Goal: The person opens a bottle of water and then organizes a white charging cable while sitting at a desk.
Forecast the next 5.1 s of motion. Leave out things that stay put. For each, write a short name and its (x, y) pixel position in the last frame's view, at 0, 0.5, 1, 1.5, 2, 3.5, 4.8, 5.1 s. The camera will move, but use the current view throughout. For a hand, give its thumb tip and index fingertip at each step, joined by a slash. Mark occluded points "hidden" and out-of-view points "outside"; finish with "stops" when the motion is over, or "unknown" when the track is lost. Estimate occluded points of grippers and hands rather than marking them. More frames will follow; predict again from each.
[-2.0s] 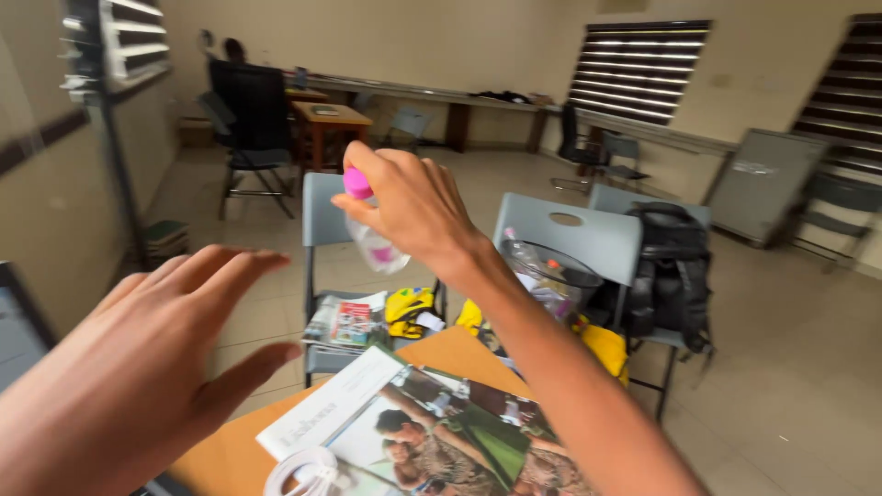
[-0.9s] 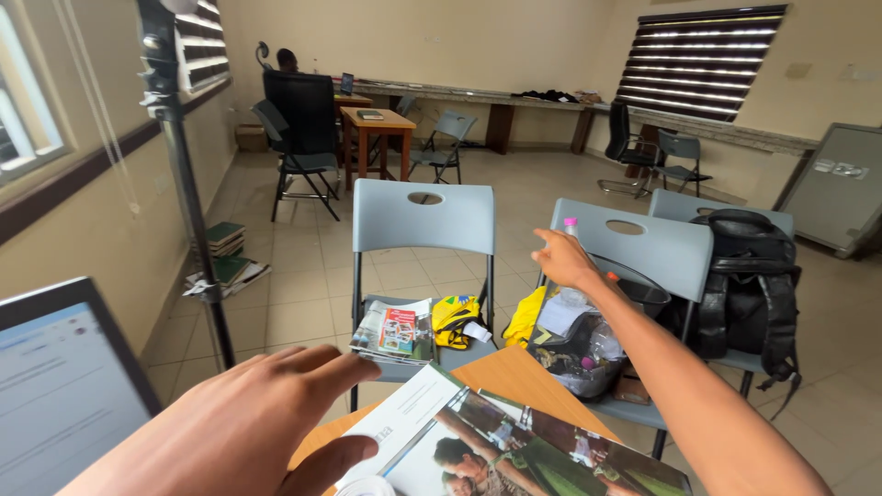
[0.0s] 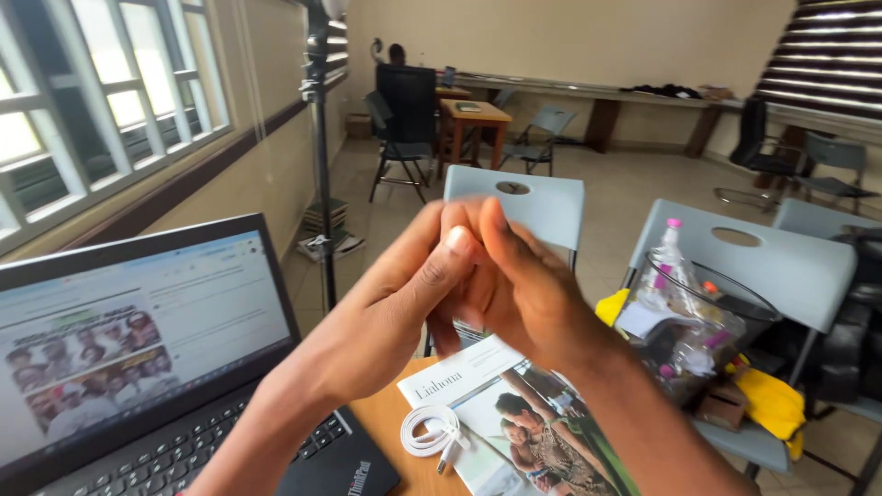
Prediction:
left hand: (455, 237)/(468, 218) (456, 242)/(500, 264) (394, 214)/(448, 287) (409, 226)/(450, 292) (446, 305)/(425, 156) (378, 194)/(454, 315) (215, 169)/(391, 265) (262, 196)/(425, 292)
right hand: (501, 209)/(472, 266) (534, 200)/(448, 290) (484, 248)/(420, 281) (461, 297)/(440, 273) (363, 453)/(345, 245) (404, 309)/(380, 274) (375, 349)/(357, 332) (375, 316)/(366, 283)

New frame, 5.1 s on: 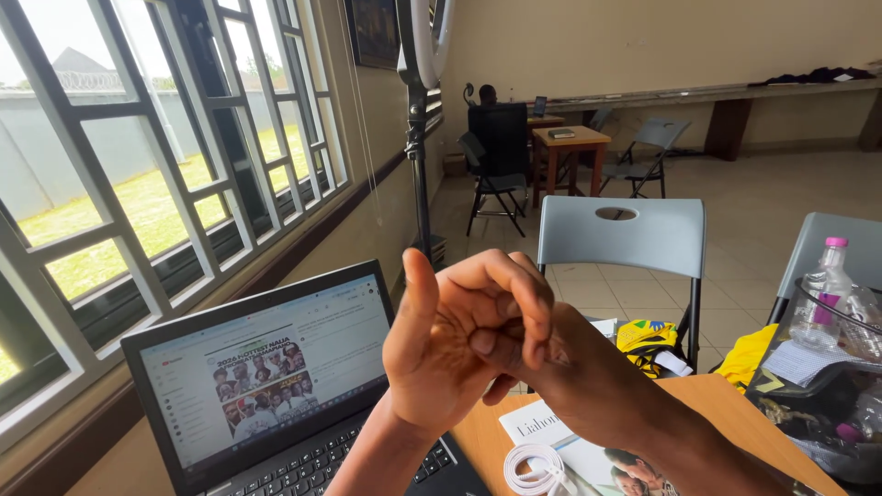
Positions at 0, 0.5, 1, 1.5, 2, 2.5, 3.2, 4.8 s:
left hand: (397, 249)/(526, 314) (395, 227)/(489, 272) (436, 237)/(513, 294) (512, 243)/(524, 239) (575, 299)/(598, 318) (597, 292)/(607, 302) (573, 327)/(567, 320) (571, 289)/(532, 182)
right hand: (481, 336)/(469, 307) (476, 361)/(463, 345) (482, 348)/(474, 339) (540, 262)/(515, 223) (610, 224)/(516, 273) (608, 227)/(554, 299) (578, 254)/(536, 321) (540, 337)/(515, 182)

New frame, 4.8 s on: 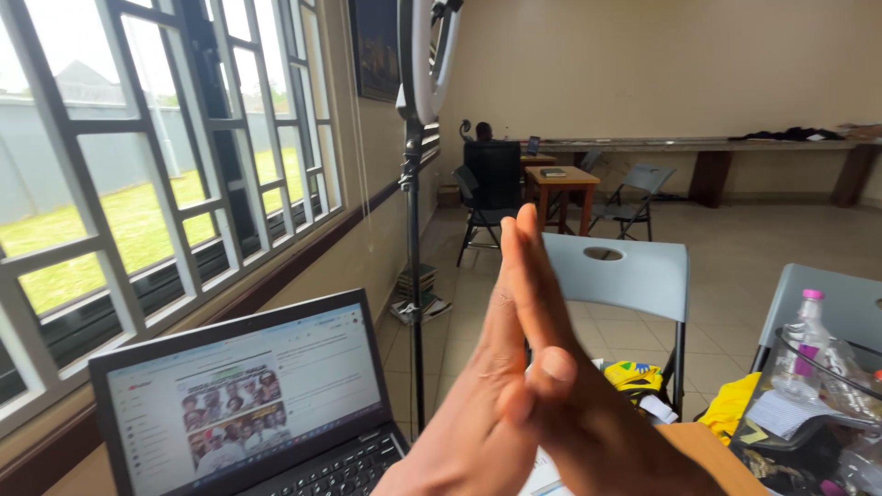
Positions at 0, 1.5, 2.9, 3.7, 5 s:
left hand: (551, 334)/(522, 235) (582, 488)/(559, 322) outside/(510, 399) outside outside
right hand: (520, 377)/(506, 234) outside/(488, 343) outside/(519, 489) outside outside

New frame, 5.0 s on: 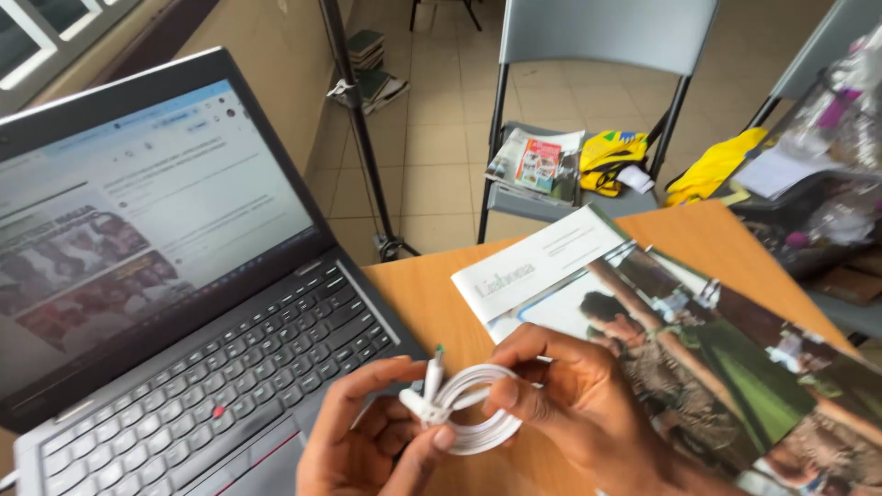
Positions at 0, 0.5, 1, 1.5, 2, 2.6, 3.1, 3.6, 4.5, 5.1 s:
coiled white charging cable: (469, 408) (475, 388) (480, 431) (483, 475) (493, 492) (478, 484) outside outside outside (452, 492)
left hand: (449, 433)/(411, 373) (433, 422)/(412, 358) (437, 470)/(436, 432) (459, 493)/(462, 439) outside/(465, 470) outside/(449, 473) outside/(459, 480) (464, 494)/(465, 473) outside/(464, 487) outside/(456, 482)
right hand: (501, 391)/(491, 383) (514, 425)/(499, 392) (522, 464)/(502, 446) (516, 477)/(498, 431) (515, 466)/(501, 450) (511, 460)/(503, 444) outside/(494, 487) (497, 495)/(497, 485) outside/(517, 490) (502, 489)/(489, 465)

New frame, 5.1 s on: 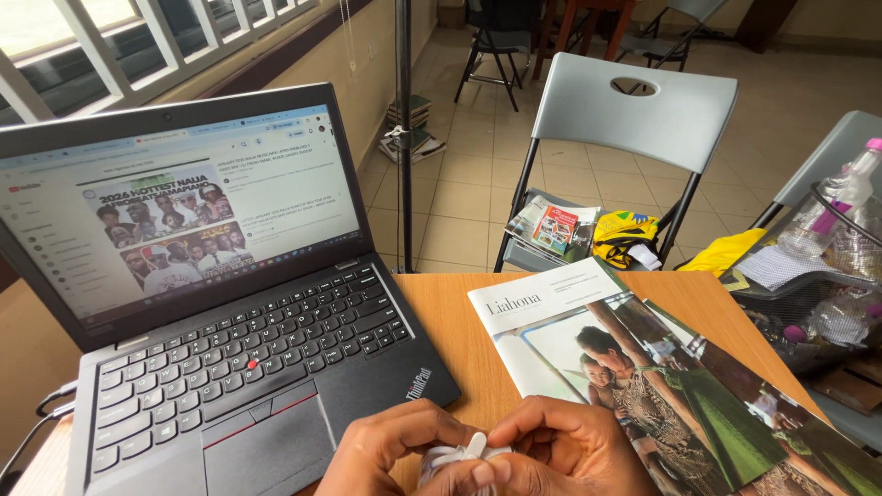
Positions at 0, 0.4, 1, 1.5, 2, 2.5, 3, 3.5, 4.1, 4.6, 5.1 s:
coiled white charging cable: (462, 464) (456, 473) (436, 443) (480, 458) (498, 448) (491, 436) (491, 435) (491, 455) (500, 463) (495, 456) (498, 465)
left hand: (479, 471)/(468, 447) (471, 472)/(460, 458) (415, 399)/(425, 395) (463, 432)/(471, 415) (478, 461)/(479, 407) (469, 444)/(465, 392) (468, 448)/(466, 412) (469, 449)/(468, 432) (475, 460)/(476, 430) (472, 463)/(478, 428) (477, 472)/(484, 444)
right hand: (507, 461)/(497, 445) (502, 461)/(502, 459) (534, 425)/(529, 418) (502, 472)/(483, 437) (504, 445)/(491, 422) (508, 472)/(482, 402) (511, 458)/(494, 428) (510, 465)/(490, 449) (512, 450)/(497, 436) (511, 453)/(502, 441) (517, 470)/(521, 458)

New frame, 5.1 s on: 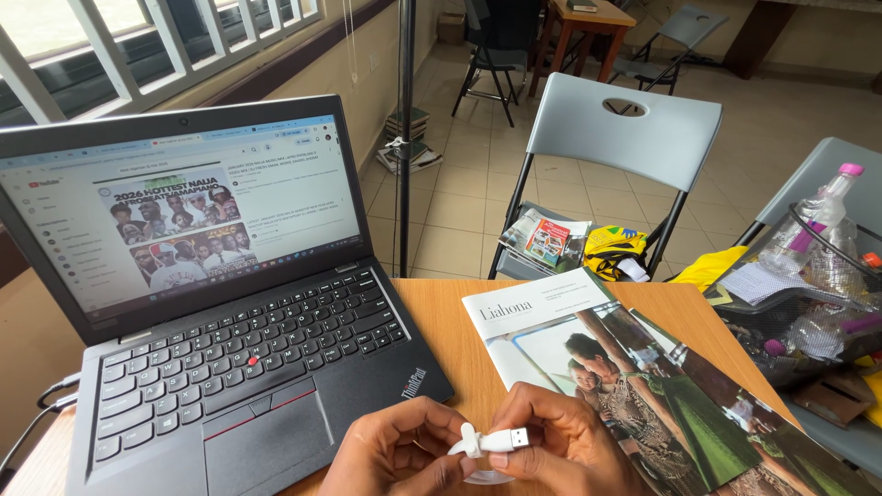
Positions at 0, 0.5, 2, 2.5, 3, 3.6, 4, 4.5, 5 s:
coiled white charging cable: (484, 455) (478, 448) (467, 439) (470, 444) (455, 437) (466, 417) (470, 417) stops
left hand: (464, 460)/(471, 435) (457, 451)/(465, 426) (452, 442)/(451, 427) (449, 444)/(456, 431) (432, 427)/(440, 411) (447, 433)/(439, 409) (436, 435)/(442, 398) (441, 435)/(441, 399) (441, 438)/(436, 406)
right hand: (501, 459)/(505, 448) (489, 446)/(487, 429) (490, 437)/(487, 418) (511, 427)/(505, 416) (508, 427)/(495, 416) (492, 441)/(480, 413) (496, 439)/(484, 406) (495, 436)/(486, 402) (491, 443)/(481, 386)

